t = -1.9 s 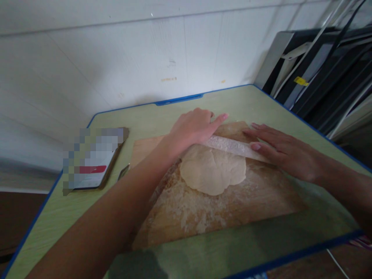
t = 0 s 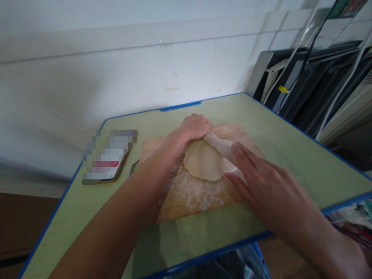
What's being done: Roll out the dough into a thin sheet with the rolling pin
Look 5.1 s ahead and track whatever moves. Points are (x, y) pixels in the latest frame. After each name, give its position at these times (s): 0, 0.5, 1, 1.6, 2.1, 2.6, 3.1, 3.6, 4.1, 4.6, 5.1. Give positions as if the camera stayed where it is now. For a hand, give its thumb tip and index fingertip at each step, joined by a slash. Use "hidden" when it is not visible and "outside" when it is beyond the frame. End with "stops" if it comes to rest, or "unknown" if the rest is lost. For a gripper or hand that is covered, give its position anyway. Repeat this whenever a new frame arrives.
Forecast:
floured wooden rolling pin: (221, 146) (226, 149) (237, 146) (246, 149) (242, 145) (225, 146) (228, 150) (239, 158) (246, 163) (252, 170) (250, 167)
right hand: (231, 172)/(228, 150) (243, 184)/(231, 151) (247, 181)/(237, 148) (253, 180)/(242, 151) (229, 180)/(224, 159) (202, 179)/(196, 175) (207, 185)/(207, 199) (219, 193)/(218, 208) (223, 198)/(220, 211) (230, 203)/(224, 216) (225, 206)/(222, 218)

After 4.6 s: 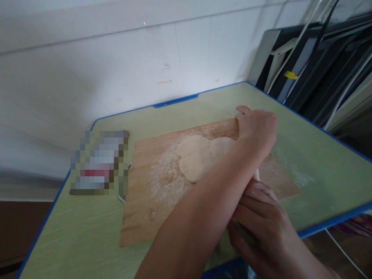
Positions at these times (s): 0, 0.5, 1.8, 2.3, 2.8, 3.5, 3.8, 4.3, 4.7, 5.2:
floured wooden rolling pin: (256, 172) (255, 169) (235, 162) (249, 150) (253, 155) (251, 159) (224, 161) (205, 166) (191, 171) (177, 181)
left hand: (262, 122)/(261, 123) (263, 125)/(265, 123) (246, 128)/(250, 130) (267, 138)/(263, 138) (272, 148)/(271, 132) (256, 189)/(262, 171) (183, 196)/(205, 168) (183, 233)/(207, 188) (229, 251)/(235, 210) (225, 245)/(234, 222)
right hand: (232, 216)/(226, 232) (227, 218)/(224, 232) (201, 224)/(204, 238) (228, 243)/(241, 274) (312, 209)/(304, 215) (267, 139)/(262, 141) (253, 148)/(243, 144) (220, 140)/(201, 132) (172, 141)/(161, 136) (146, 156)/(128, 144)

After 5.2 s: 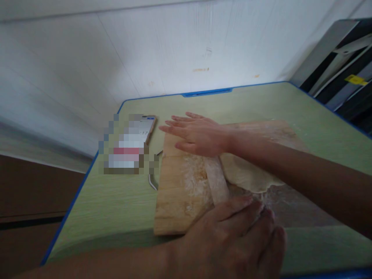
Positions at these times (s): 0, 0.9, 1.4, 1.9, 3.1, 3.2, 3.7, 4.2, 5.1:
floured wooden rolling pin: (216, 176) (239, 170) (235, 173) (218, 175) (265, 178) (264, 177) (256, 178) (271, 192) (280, 200)
left hand: (285, 259)/(285, 234) (283, 271)/(274, 264) (281, 269)/(272, 267) (275, 262)/(260, 259) (234, 236)/(289, 239) (232, 227)/(280, 222) (228, 205)/(253, 177) unknown
right hand: (178, 144)/(161, 128) (243, 138)/(226, 125) (218, 130)/(202, 117) (172, 135)/(159, 120) (294, 163)/(275, 154) (296, 163)/(279, 158) (286, 145)/(266, 131) (299, 165)/(277, 146) (315, 185)/(290, 157)

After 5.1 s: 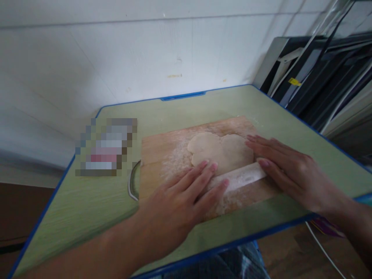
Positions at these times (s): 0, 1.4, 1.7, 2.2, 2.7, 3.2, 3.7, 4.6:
floured wooden rolling pin: (235, 179) (223, 164) (222, 171) (226, 183) (225, 168) (227, 155) (227, 162) (215, 174)
left hand: (199, 200)/(226, 183) (204, 158)/(204, 140) (201, 171)/(206, 147) (201, 195)/(208, 161) (214, 143)/(210, 131) (225, 116)/(216, 126) (226, 126)/(219, 123) (205, 139)/(207, 128)
right hand: (259, 164)/(244, 145) (248, 156)/(236, 140) (250, 170)/(239, 148) (251, 193)/(244, 163) (251, 184)/(244, 159) (252, 186)/(242, 154) (247, 202)/(245, 161) (240, 218)/(234, 179)

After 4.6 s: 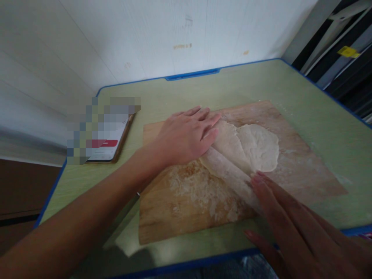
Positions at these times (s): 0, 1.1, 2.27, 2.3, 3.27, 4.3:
floured wooden rolling pin: (228, 172) (223, 179) (238, 163) (237, 165) (230, 188) (236, 155)
left hand: (217, 129)/(220, 115) (202, 134)/(207, 120) (221, 126)/(217, 112) (220, 129)/(217, 113) (205, 171)/(208, 140) (232, 104)/(220, 120)
right hand: (256, 227)/(256, 185) (260, 230)/(242, 188) (267, 191)/(264, 147) (266, 194)/(263, 150) (258, 218)/(256, 179) (265, 190)/(252, 149)

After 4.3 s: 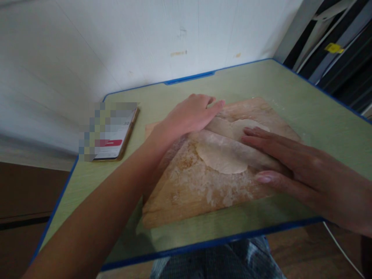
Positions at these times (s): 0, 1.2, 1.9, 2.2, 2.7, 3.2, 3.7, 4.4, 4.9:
floured wooden rolling pin: (230, 147) (202, 158) (200, 161) (234, 168) (252, 164) (241, 146) (233, 132) (232, 122) (231, 116)
left hand: (223, 101)/(215, 118) (221, 115)/(215, 108) (204, 117)/(201, 112) (206, 147)/(201, 125) (218, 177)/(215, 146) (216, 148)/(213, 129) (216, 116)/(207, 119) (208, 98)/(200, 113) (208, 95)/(202, 109)
right hand: (255, 175)/(243, 140) (212, 220)/(199, 186) (239, 230)/(201, 193) unknown

